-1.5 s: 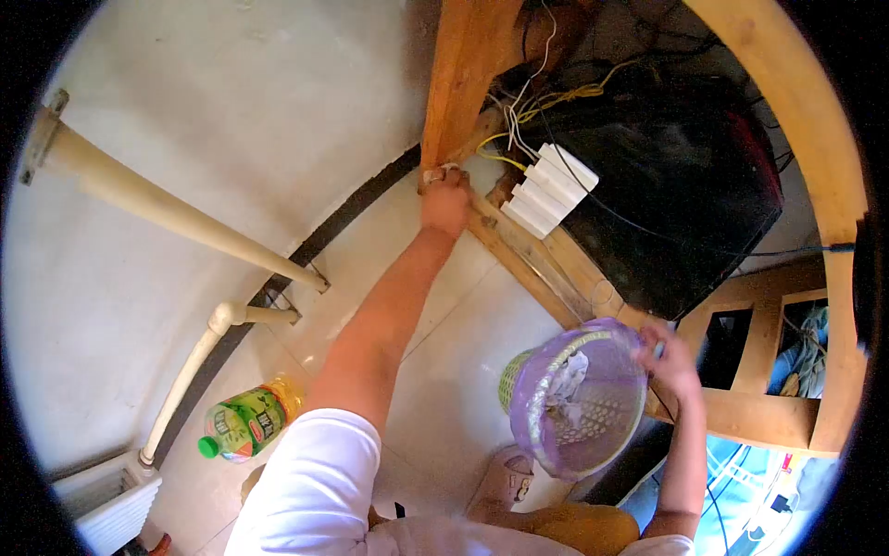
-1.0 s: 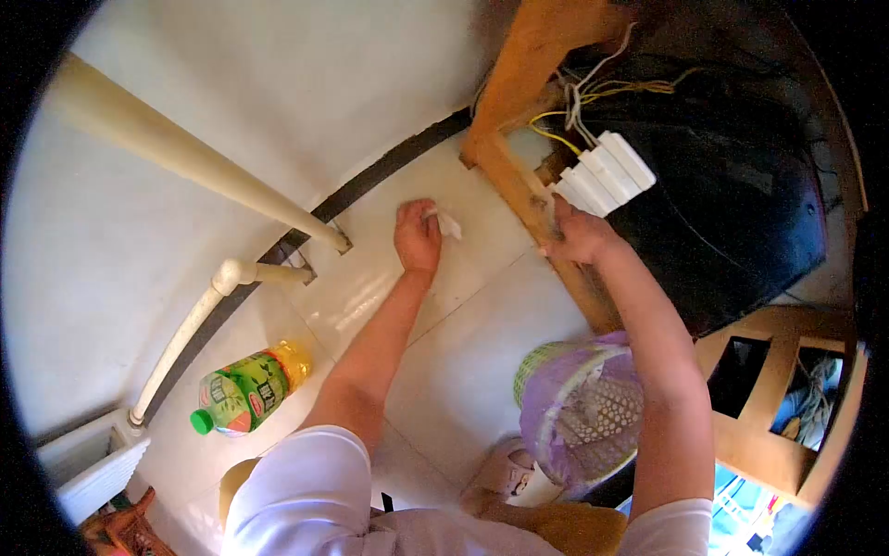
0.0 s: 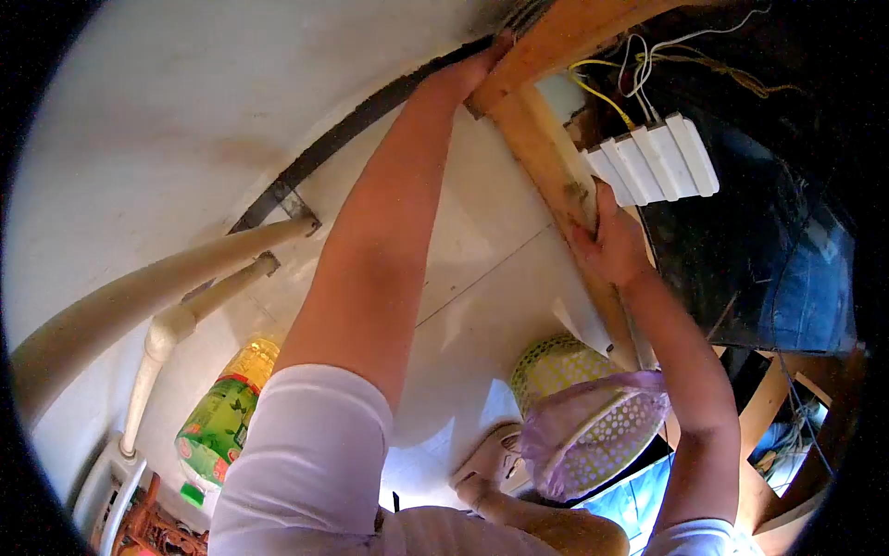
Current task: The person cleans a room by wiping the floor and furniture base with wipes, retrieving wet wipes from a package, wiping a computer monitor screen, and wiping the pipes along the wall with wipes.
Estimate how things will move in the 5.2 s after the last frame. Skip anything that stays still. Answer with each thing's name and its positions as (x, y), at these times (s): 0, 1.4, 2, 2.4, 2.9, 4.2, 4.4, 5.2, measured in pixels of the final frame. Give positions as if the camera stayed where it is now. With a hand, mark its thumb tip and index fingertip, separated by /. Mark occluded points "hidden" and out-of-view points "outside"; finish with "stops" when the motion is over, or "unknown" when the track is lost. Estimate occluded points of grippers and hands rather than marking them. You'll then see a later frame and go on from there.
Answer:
crumpled white wipe: hidden (433, 98) (471, 123) (427, 126) (307, 179) (272, 227) stops
left hand: (510, 33)/(497, 45) (427, 132)/(436, 100) (458, 151)/(471, 135) (432, 167)/(439, 154) (326, 212)/(314, 186) (235, 291)/(235, 271) (252, 263)/(256, 248) (300, 252)/(290, 229)
right hand: (577, 226)/(594, 186) (577, 228)/(597, 195) (575, 223)/(595, 189) (577, 230)/(594, 194) (580, 229)/(599, 185) (388, 398)/(380, 366) (363, 408)/(354, 380) (383, 389)/(373, 364)

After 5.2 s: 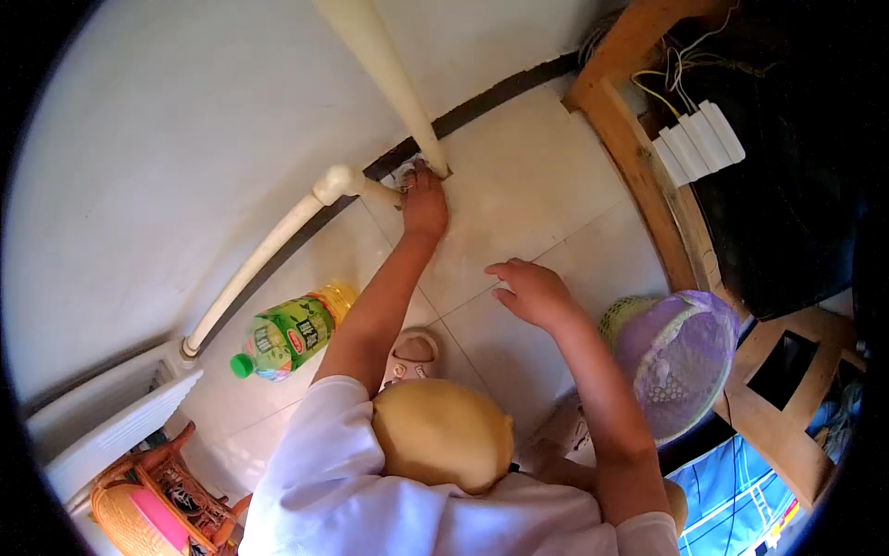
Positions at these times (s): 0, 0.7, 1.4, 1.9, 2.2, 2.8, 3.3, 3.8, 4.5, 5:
crumpled white wipe: (407, 171) (517, 142) (552, 110) (559, 272) (565, 204) (564, 118) (556, 52) (510, 93) (474, 114) hidden
green wastebasket with purple liner: (670, 359) (670, 359) (659, 371) (680, 327) (703, 310) (682, 312) (644, 338) (616, 339) (609, 348) (604, 345)
left hand: (432, 193)/(427, 172) (511, 169)/(520, 158) (537, 117)/(556, 113) (544, 280)/(550, 275) (553, 221)/(555, 214) (596, 242)/(603, 228) (555, 80)/(562, 63) (508, 120)/(513, 102) (466, 145)/(479, 123) outside
right hand: (499, 294)/(491, 272) (726, 363)/(730, 344) (724, 390)/(738, 375) (723, 373)/(726, 353) (743, 366)/(747, 346) (727, 371)/(731, 352) (709, 365)/(713, 345) (696, 359)/(697, 338) (694, 360)/(701, 333) (694, 356)/(694, 330)

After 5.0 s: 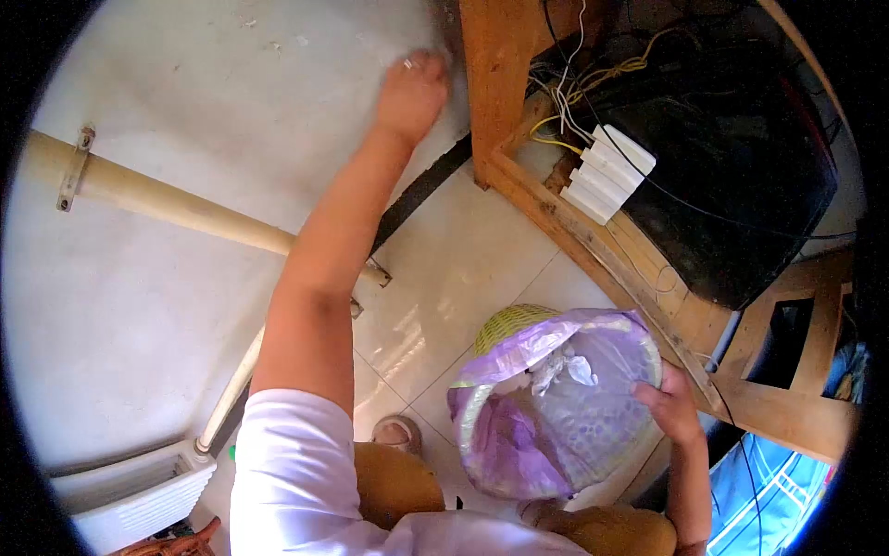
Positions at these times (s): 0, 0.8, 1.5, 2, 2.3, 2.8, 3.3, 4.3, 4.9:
crumpled white wipe: hidden hidden outside (417, 46) (458, 78) (463, 167) (419, 228) hidden (510, 362)
green wastebasket with purple liner: (553, 399) (537, 398) (541, 411) (549, 403) (543, 403) (539, 395) (558, 371) (538, 312) (444, 210)
left hand: (436, 92)/(431, 81) outside (264, 24)/outside (393, 105)/(391, 104) (445, 104)/(449, 96) (469, 189)/(473, 175) (430, 265)/(428, 242) (513, 293)/(526, 280) (484, 381)/(510, 372)
right hand: (634, 389)/(632, 362) (616, 383)/(612, 359) (615, 391)/(608, 368) (623, 394)/(615, 370) (618, 392)/(614, 370) (609, 398)/(607, 374) (629, 377)/(626, 354) (613, 348)/(613, 322) (510, 222)/(517, 216)

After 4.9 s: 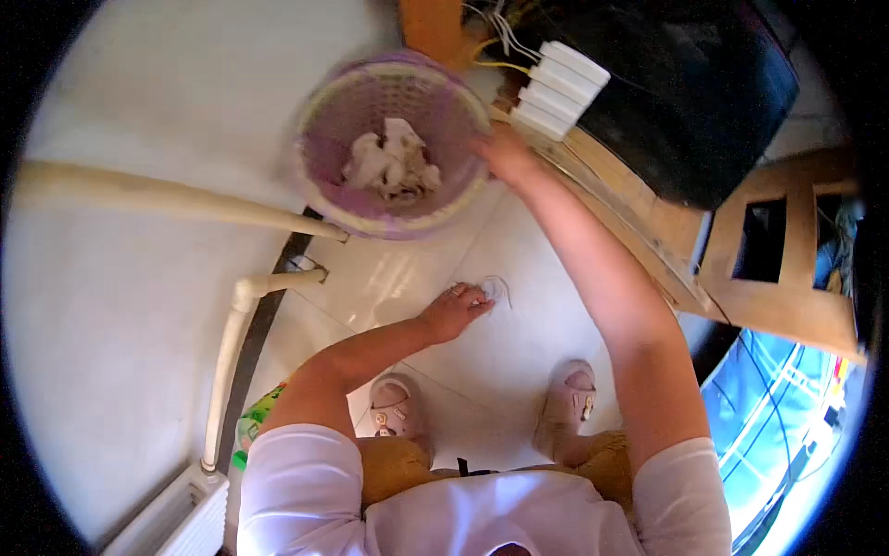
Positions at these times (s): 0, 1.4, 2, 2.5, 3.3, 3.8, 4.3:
crumpled white wipe: (492, 292) (540, 320) (637, 308) (641, 327) (579, 360) (552, 353) (589, 346)
left hand: (469, 317)/(494, 302) (524, 305)/(537, 314) (614, 314)/(624, 319) (622, 325)/(640, 332) (569, 361)/(570, 360) (551, 342)/(552, 342) (585, 335)/(588, 339)
right hand: (465, 143)/(471, 138) (643, 359)/(637, 349) (709, 404)/(709, 392) (772, 419)/(791, 413) (766, 430)/(788, 415) (737, 489)/(766, 488) (705, 472)/(728, 462)

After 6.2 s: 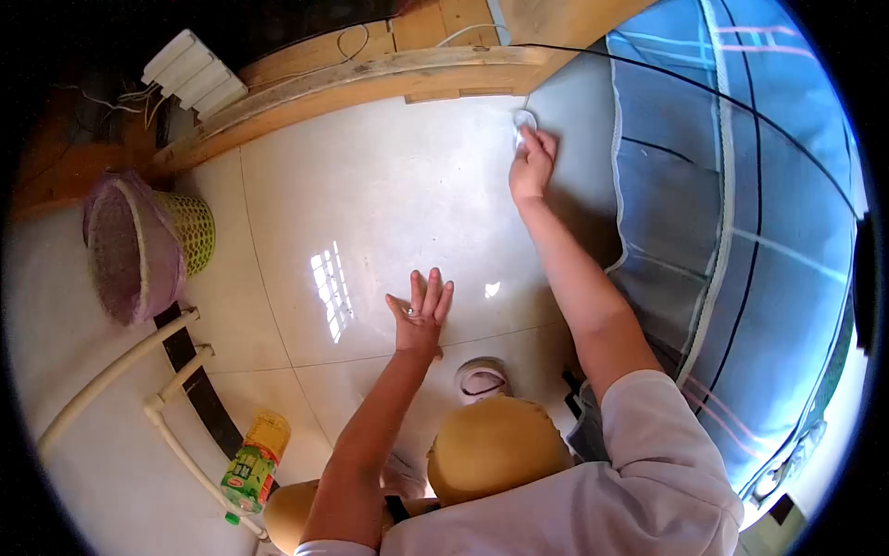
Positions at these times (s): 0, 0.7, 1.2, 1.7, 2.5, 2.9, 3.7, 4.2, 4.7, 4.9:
crumpled white wipe: (524, 125) (567, 346) (414, 263) (381, 241) (509, 107) (404, 137) (369, 308) (244, 345) (223, 288) (259, 256)
left hand: (439, 358)/(447, 284) (392, 366)/(402, 338) (389, 410)/(401, 394) (385, 411)/(395, 392) (354, 407)/(358, 383) (362, 391)/(369, 367) (358, 316)/(347, 294) (252, 353)/(238, 344) (226, 305)/(211, 293) (252, 277)/(244, 258)
right hand: (530, 141)/(534, 126) (555, 335)/(569, 325) (453, 266)/(457, 263) (406, 251)/(406, 239) (489, 124)/(505, 115) (394, 174)/(395, 144) (362, 299)/(350, 285) (466, 229)/(467, 200) stops

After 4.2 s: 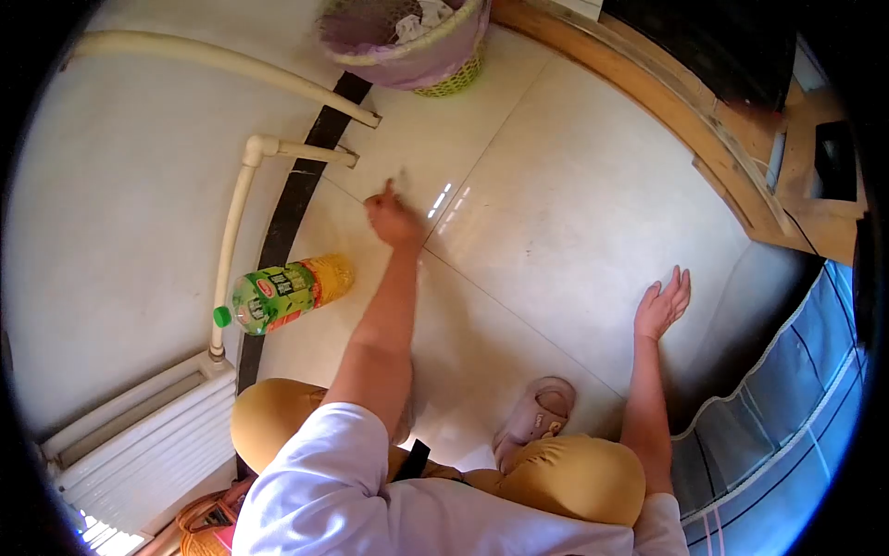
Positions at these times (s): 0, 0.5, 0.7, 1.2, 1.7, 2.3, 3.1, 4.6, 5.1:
crumpled white wipe: (394, 186) (430, 126) (491, 137) (527, 141) (565, 270) (552, 261) (524, 238) (452, 170) (589, 246)
left hand: (394, 200)/(391, 181) (417, 142)/(415, 119) (466, 145)/(478, 125) (507, 149)/(514, 132) (556, 254)/(579, 260) (546, 278)/(563, 265) (512, 233)/(530, 223) (452, 167)/(448, 151) (572, 253)/(594, 248)

